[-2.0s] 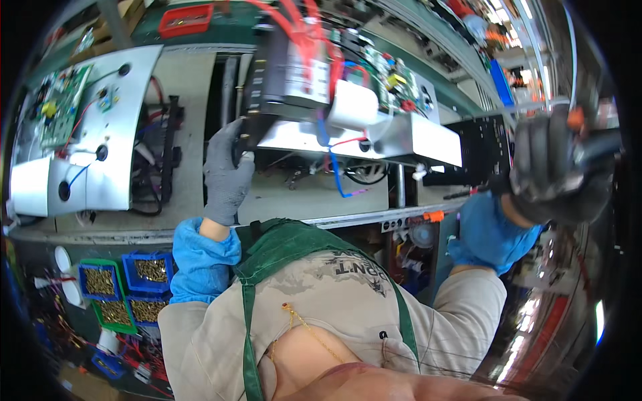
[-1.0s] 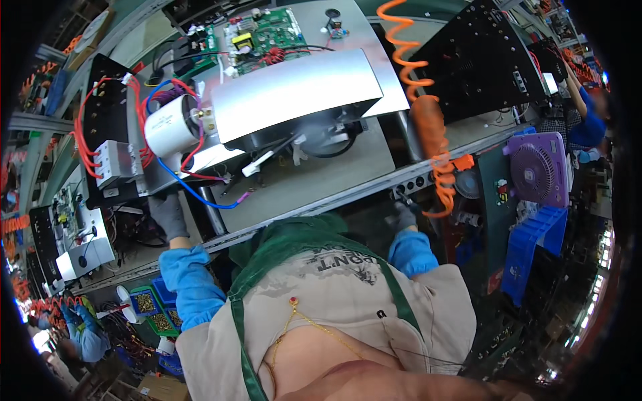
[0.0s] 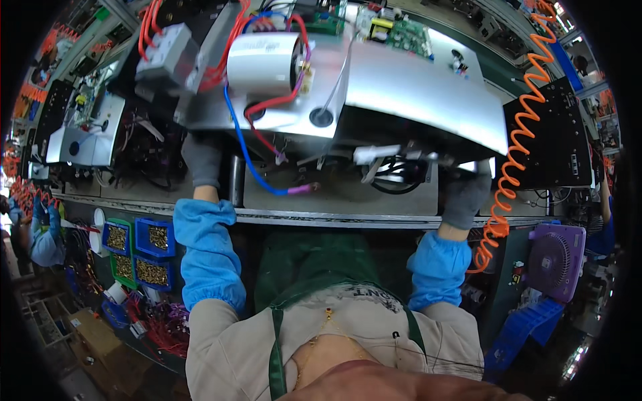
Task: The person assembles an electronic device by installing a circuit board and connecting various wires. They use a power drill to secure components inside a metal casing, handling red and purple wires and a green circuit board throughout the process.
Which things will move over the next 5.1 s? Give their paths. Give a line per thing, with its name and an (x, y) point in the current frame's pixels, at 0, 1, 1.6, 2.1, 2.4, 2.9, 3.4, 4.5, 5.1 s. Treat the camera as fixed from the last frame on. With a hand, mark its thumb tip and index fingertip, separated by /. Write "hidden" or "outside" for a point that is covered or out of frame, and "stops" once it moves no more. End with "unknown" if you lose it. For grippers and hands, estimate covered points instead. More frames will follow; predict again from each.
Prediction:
blue wire with purple terminal: (247, 158) (247, 158) (247, 158) (247, 158) (247, 158) (270, 174) (241, 195) (250, 115) (271, 108)
red capacitor wire: (253, 112) (253, 112) (258, 93) (262, 79) (277, 73) hidden hidden hidden hidden
left hand: (213, 127)/(208, 122) (318, 183)/(314, 161) (279, 150)/(269, 127) (276, 131)/(284, 132) (272, 127)/(279, 115) (285, 143)/(283, 135) (269, 176)/(283, 165) (276, 123)/(281, 110) (285, 115)/(293, 112)
right hand: (475, 155)/(473, 143) (334, 161)/(344, 152) (275, 108)/(264, 90) (287, 53)/(292, 45) (306, 47)/(313, 43) (279, 129)/(264, 124) (264, 167)/(257, 163) (262, 101)/(263, 94) (293, 111)/(280, 106)

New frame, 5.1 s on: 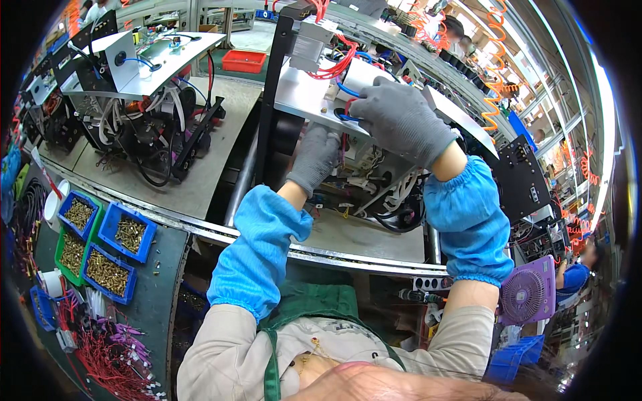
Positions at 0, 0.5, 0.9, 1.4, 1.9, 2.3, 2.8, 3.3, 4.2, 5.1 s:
blue wire with purple terminal: (347, 113) (354, 103) (340, 99) (328, 115) (333, 111) (337, 109) stops
green circuit board: (494, 314) (494, 314) (494, 314) (494, 314) (494, 314) (494, 314) (494, 314) (492, 312) (486, 313) (342, 248)
left hand: (335, 134)/(336, 137) (328, 141)/(319, 147) (335, 136)/(330, 137) (306, 160)/(307, 151) (336, 151)/(333, 139) (308, 126)/(306, 126) (270, 116)/(261, 101) (257, 123)/(253, 115) (285, 157)/(285, 143) (329, 264)/(331, 231)
right hand: (366, 119)/(356, 114) (359, 110)/(348, 76) (344, 110)/(347, 61) (344, 106)/(350, 61) (344, 115)/(351, 100) (410, 296)/(410, 289) (429, 326)/(426, 324) (488, 305)/(495, 309) (485, 313)/(489, 310) (351, 258)/(363, 242)

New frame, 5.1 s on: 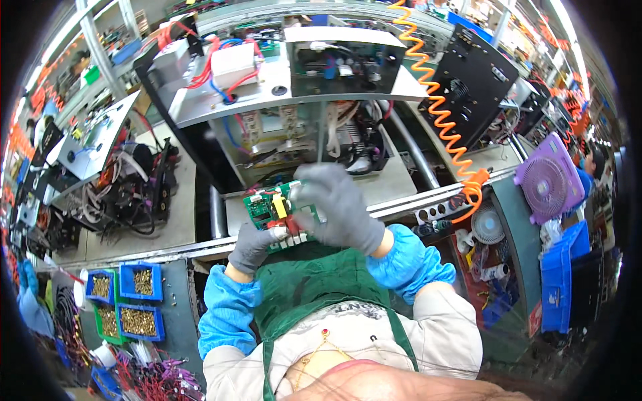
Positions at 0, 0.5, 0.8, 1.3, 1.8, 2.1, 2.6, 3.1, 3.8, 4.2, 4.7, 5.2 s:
green circuit board: (281, 212) (262, 201) (253, 194) (255, 158) (263, 141) (269, 145) (264, 144) (266, 142) (269, 138) (283, 144) (283, 144) (278, 143)
left hand: (287, 232)/(285, 201) (276, 224)/(264, 199) (269, 216)/(252, 192) (272, 179)/(260, 156) (269, 162)/(245, 132) (271, 164)/(250, 136) (267, 160)/(249, 134) (266, 154)/(248, 128) (275, 151)/(257, 127) (245, 144)/(243, 138) (252, 137)/(246, 139) (251, 130)/(255, 120)
right hand: (302, 218)/(301, 197) (296, 173)/(288, 154) (300, 155)/(307, 155) (315, 155)/(306, 144) (303, 111)/(290, 127) (308, 108)/(297, 119) (307, 107)/(300, 118) (306, 111)/(300, 112) (296, 121)/(288, 122) (301, 123)/(298, 120) (298, 122)/(298, 123) (294, 122)/(293, 118)

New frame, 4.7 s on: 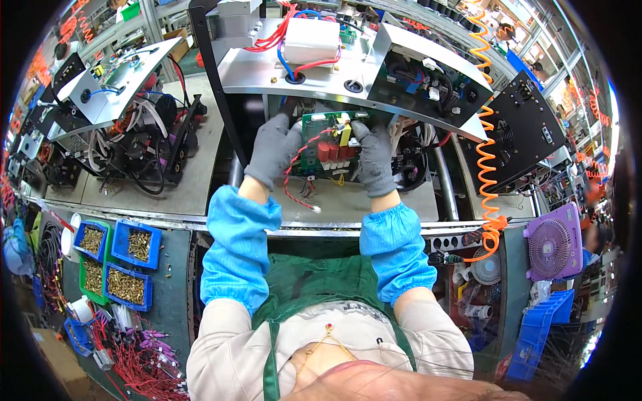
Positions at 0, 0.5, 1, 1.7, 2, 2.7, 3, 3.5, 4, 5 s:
green circuit board: (332, 141) (327, 139) (327, 128) (332, 117) (328, 118) (326, 119) (328, 119) (338, 122) (329, 117) (329, 117)
left hand: (300, 124)/(292, 124) (303, 116)/(308, 107) (283, 117)/(296, 115) (332, 142)/(316, 134) (335, 142)/(321, 125) (334, 142)/(318, 138) (318, 135)/(310, 136) (329, 163)/(323, 162) (223, 241)/(218, 228) (116, 329)/(112, 328)
right hand: (356, 123)/(352, 123) (353, 123)/(350, 117) (352, 115)/(350, 112) (350, 159)/(357, 155) (352, 169)/(350, 165) (353, 163)/(363, 151) (356, 159)/(364, 148) (370, 154)/(369, 148) (376, 151)/(372, 139) (393, 166)/(392, 156)

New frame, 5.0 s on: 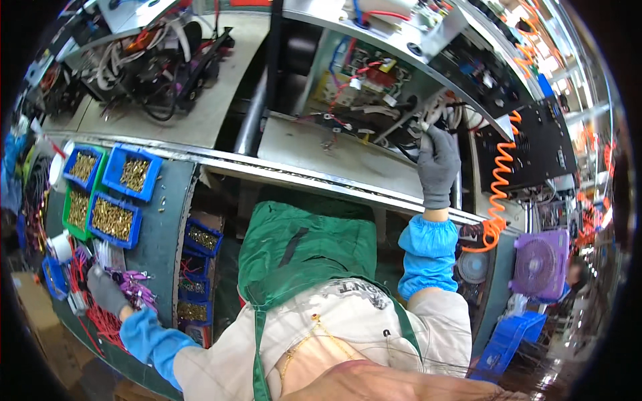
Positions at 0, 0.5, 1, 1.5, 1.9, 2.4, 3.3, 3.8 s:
twisted red wire with black ring: hidden hidden (34, 297) (60, 285) (52, 278) (129, 267) (162, 203) (333, 215)
twisted red wire with black ring: hidden hidden hidden hidden hidden (117, 284) (148, 240) (148, 240)
left hand: (96, 271)/(91, 270) (44, 298)/(35, 291) unknown
right hand: (425, 138)/(426, 127) (416, 154)/(416, 145) (403, 156)/(401, 146) (387, 161)/(383, 152) (377, 168)/(373, 160) (364, 180)/(360, 174) (318, 203)/(310, 185) (366, 162)/(355, 157)

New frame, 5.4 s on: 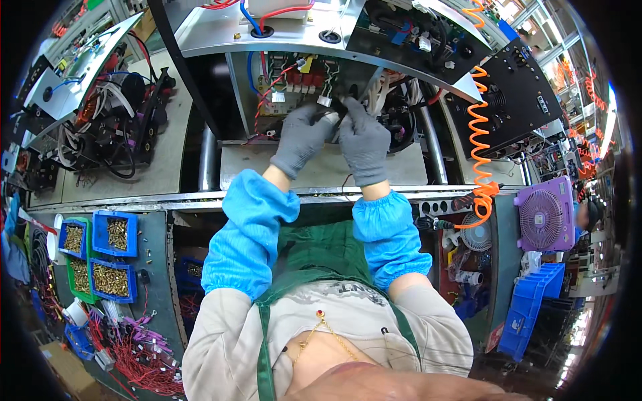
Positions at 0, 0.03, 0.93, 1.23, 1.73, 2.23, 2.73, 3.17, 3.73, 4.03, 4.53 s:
twisted red wire with black ring: (346, 150) (348, 151) (350, 175) stops
long red wire with purple terminal: (122, 387) (122, 387) (122, 387) (122, 387) (122, 387) (122, 387) (116, 383) (102, 399) (347, 123) (332, 122) (370, 19)
left hand: (332, 117)/(333, 114) (331, 116)/(331, 114) (318, 97)/(314, 99) (330, 102)/(323, 93) (141, 303)/(136, 297) (149, 384)/(148, 388) (122, 387)/(117, 387) unknown
right hand: (345, 117)/(347, 99) (345, 118)/(346, 99) (390, 131)/(388, 121) (384, 129)/(378, 121) (388, 120)/(388, 108) (380, 124)/(380, 111) (384, 132)/(384, 120) (388, 142)/(381, 132) (375, 184)/(364, 179) (404, 177)/(403, 172) (413, 118)/(415, 109)

